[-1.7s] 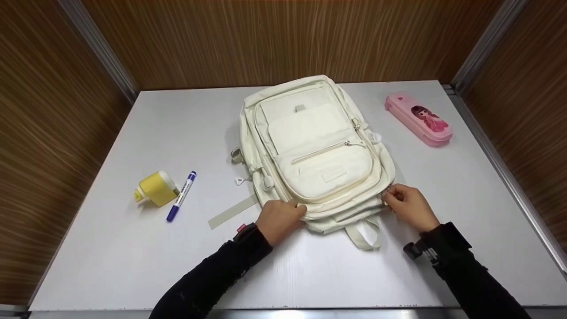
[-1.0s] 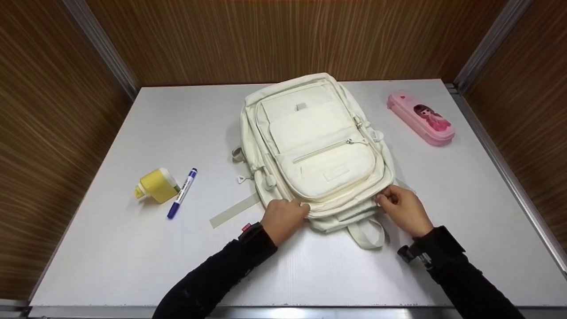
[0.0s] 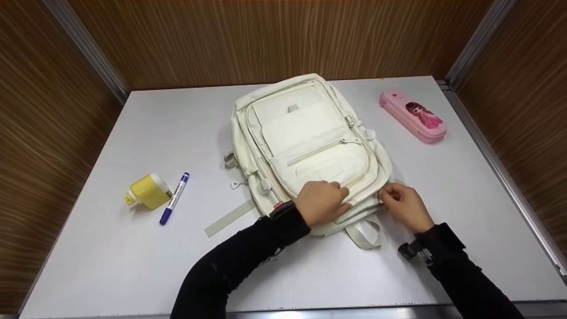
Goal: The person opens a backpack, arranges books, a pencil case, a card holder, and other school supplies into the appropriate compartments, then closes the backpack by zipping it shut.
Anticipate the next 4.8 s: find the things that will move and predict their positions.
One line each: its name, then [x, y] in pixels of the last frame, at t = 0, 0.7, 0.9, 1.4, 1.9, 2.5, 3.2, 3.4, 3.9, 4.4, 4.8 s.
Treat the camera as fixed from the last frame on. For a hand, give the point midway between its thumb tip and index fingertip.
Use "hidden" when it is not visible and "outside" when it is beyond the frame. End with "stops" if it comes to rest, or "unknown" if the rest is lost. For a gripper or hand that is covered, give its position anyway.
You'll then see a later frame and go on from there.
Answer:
left hand: [348, 200] [373, 188] [375, 187] [387, 178] [389, 167] [390, 162] [345, 203] [350, 201] [359, 197] stops
right hand: [385, 194] [382, 196] [381, 196] [380, 195] [378, 197] [371, 201] [370, 199] [372, 199] [375, 198] [361, 206] [359, 208]

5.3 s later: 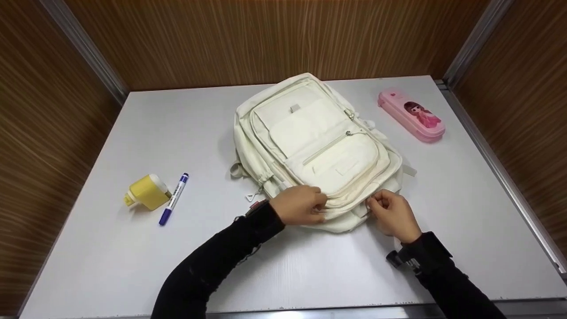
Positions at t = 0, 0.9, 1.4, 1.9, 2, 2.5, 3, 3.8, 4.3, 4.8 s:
cream backpack: [319, 148] [316, 149] [314, 152] [313, 151] [313, 151] [314, 148] [313, 145] [313, 148] [312, 148] [307, 147]
left hand: [327, 214] [313, 221] [327, 218] [331, 212] [331, 211] [339, 206] [347, 204] [290, 188] [289, 187] [294, 189]

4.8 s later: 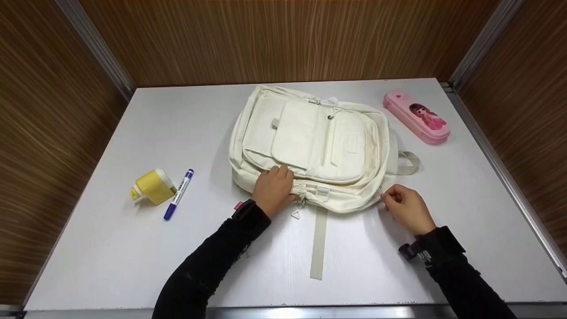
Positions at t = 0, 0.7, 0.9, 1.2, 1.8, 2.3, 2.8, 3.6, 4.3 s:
left hand: [298, 188] [300, 188] [302, 189] [303, 189] [295, 191] [294, 191] [292, 191] [290, 191] [308, 194]
right hand: [387, 196] [377, 208] [373, 210] [368, 213] [372, 204] [353, 209] [326, 210] [316, 210] [382, 156]

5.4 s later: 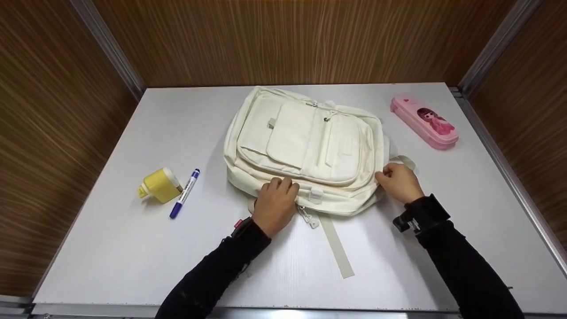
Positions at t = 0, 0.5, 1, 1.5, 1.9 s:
left hand: [296, 191] [280, 186] [277, 186] [317, 207] unknown
right hand: [384, 174] [372, 192] [368, 191] [391, 147] unknown

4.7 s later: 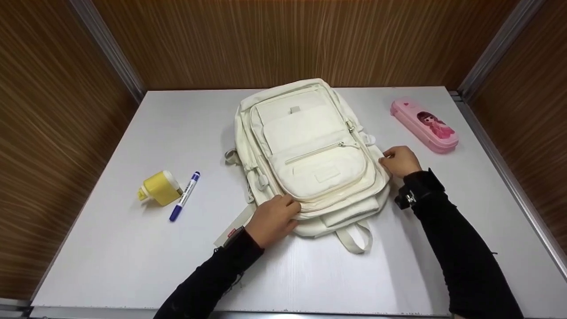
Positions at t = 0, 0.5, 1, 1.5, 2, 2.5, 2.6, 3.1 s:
left hand: [301, 215] [286, 212] [276, 207] [275, 210] [283, 209] stops
right hand: [386, 156] [388, 170] [387, 185] [387, 181] [379, 143] [371, 134] [370, 135] unknown

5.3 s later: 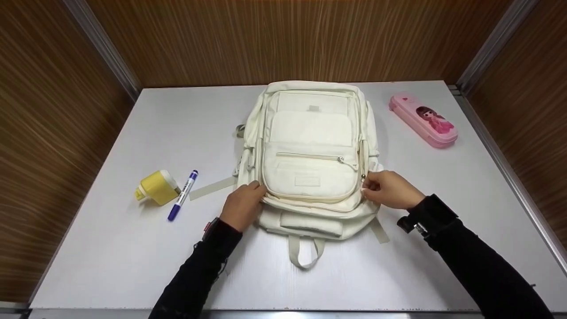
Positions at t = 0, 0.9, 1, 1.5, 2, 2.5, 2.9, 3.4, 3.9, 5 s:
left hand: [265, 196] [271, 197] [271, 197] [272, 196] [283, 213] [286, 221] [298, 221] [301, 220] [305, 220] [300, 226]
right hand: [369, 191] [383, 189] [384, 190] [385, 204] [391, 190] [394, 189] [396, 194] [390, 202] [390, 205] [408, 179]

